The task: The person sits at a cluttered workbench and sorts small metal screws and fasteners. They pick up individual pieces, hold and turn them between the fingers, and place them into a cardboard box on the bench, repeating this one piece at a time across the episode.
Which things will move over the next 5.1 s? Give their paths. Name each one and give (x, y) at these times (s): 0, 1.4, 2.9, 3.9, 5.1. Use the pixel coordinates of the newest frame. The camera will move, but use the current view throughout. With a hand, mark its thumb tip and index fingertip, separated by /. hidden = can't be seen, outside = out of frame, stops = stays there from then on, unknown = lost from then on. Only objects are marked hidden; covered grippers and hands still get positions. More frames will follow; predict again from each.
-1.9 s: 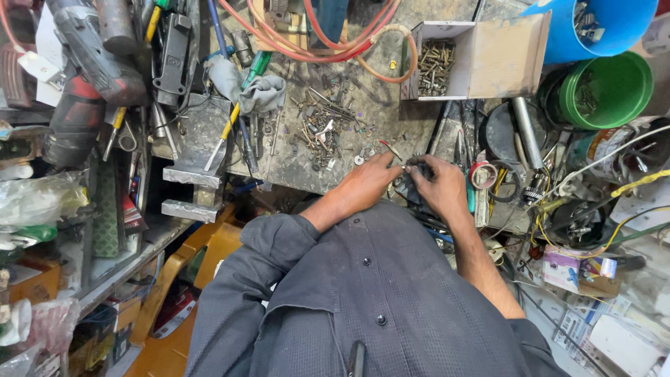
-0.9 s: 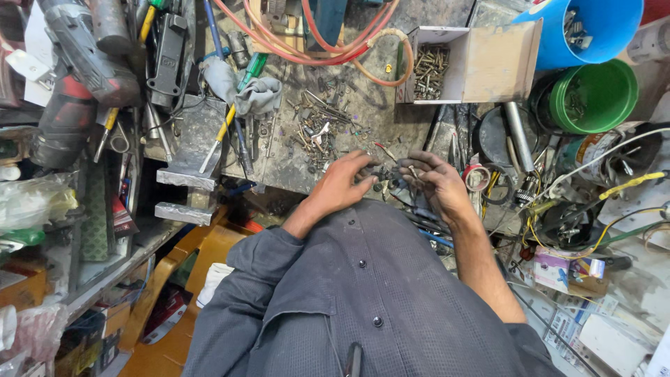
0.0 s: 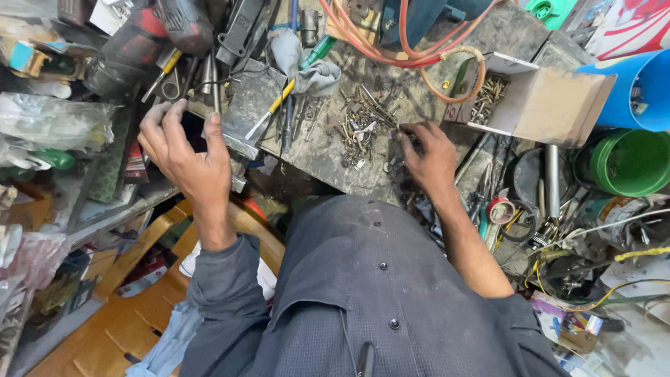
left hand: (219, 115)/(190, 102) (210, 134)/(181, 114) (253, 121)/(224, 115) (240, 116)/(215, 111) (249, 111)/(224, 110)
right hand: (400, 137)/(405, 127) (468, 172)/(478, 163) (413, 142)/(415, 137) (484, 120)/(454, 113) (409, 123)/(412, 114)

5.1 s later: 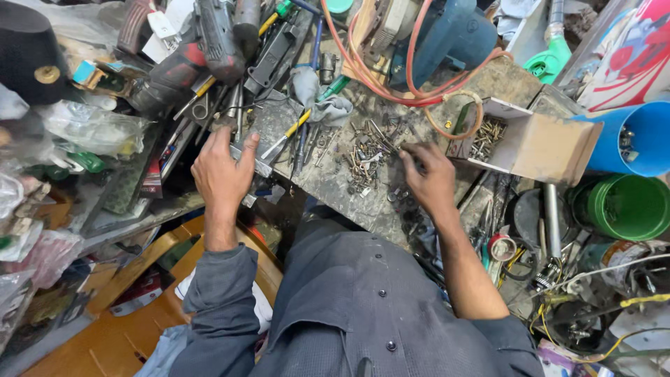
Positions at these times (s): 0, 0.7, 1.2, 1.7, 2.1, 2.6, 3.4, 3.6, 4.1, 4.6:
flat silver key-shaped piece: (371, 160) (371, 160) (371, 160) (371, 160) (371, 160) (371, 160) (371, 160) (371, 160) (371, 160) (384, 175)
right hand: (405, 155)/(408, 148) (410, 157)/(410, 151) (387, 158)/(393, 149) (387, 163)/(391, 150) (389, 161)/(393, 153) (399, 172)/(396, 165) (641, 177)/(657, 164) (466, 164)/(470, 157) (377, 165)/(382, 155) (407, 180)/(403, 180)

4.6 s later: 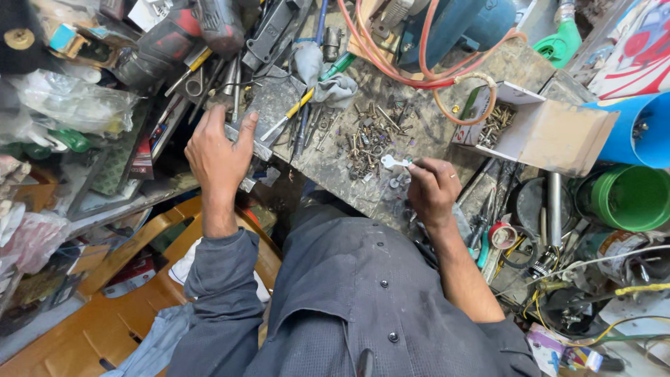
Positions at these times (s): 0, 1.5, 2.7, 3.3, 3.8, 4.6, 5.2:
long thin metal pin: (389, 118) (389, 118) (389, 118) (389, 118) (384, 114) outside hidden
short metal bolt: hidden hidden (430, 161) (619, 204) hidden hidden hidden
right hand: (417, 166)/(413, 167) (372, 161)/(376, 151) (445, 162)/(438, 157) (602, 204)/(623, 199) (388, 121)/(392, 115) outside (460, 149)/(468, 140)

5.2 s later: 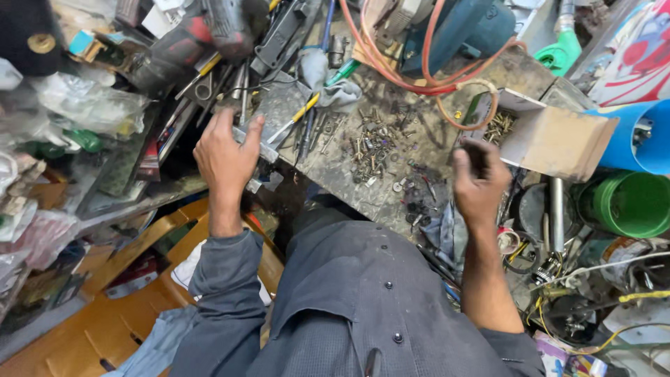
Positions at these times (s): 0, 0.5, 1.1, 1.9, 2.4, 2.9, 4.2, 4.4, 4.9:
right hand: (463, 151)/(471, 143) (384, 154)/(386, 147) (384, 158)/(384, 155) (450, 159)/(450, 156) outside (526, 128)/(526, 127) (508, 147)/(518, 145) (516, 146)/(537, 136) (352, 148)/(360, 143)

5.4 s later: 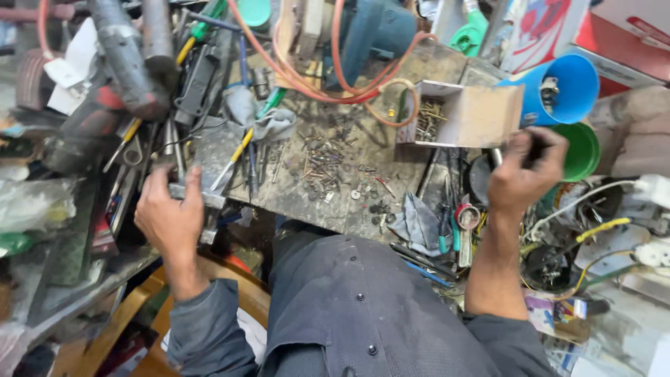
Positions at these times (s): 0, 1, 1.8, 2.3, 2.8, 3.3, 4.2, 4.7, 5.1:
right hand: (518, 132)/(520, 134) (346, 155)/(350, 151) (454, 132)/(463, 125) (335, 158)/(339, 150) (491, 134)/(502, 132) (485, 126)/(492, 120) (351, 173)/(351, 161) (363, 165)/(366, 159) (354, 137)/(355, 123)

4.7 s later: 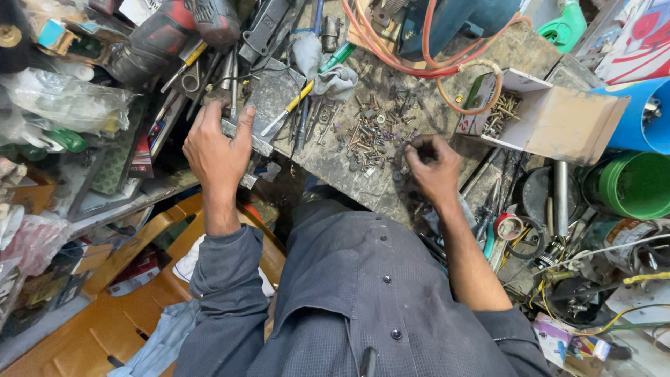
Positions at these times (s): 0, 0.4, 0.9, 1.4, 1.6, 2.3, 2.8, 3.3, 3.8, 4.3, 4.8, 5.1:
right hand: (410, 148)/(415, 142) (410, 116)/(414, 101) (432, 107)/(427, 110) (405, 105)/(417, 96) (417, 101)/(418, 103) (412, 101)/(410, 102) (448, 119)/(440, 124) (420, 116)/(422, 112) outside (584, 141)/(558, 132) (398, 167)/(404, 161) (421, 165)/(416, 159)

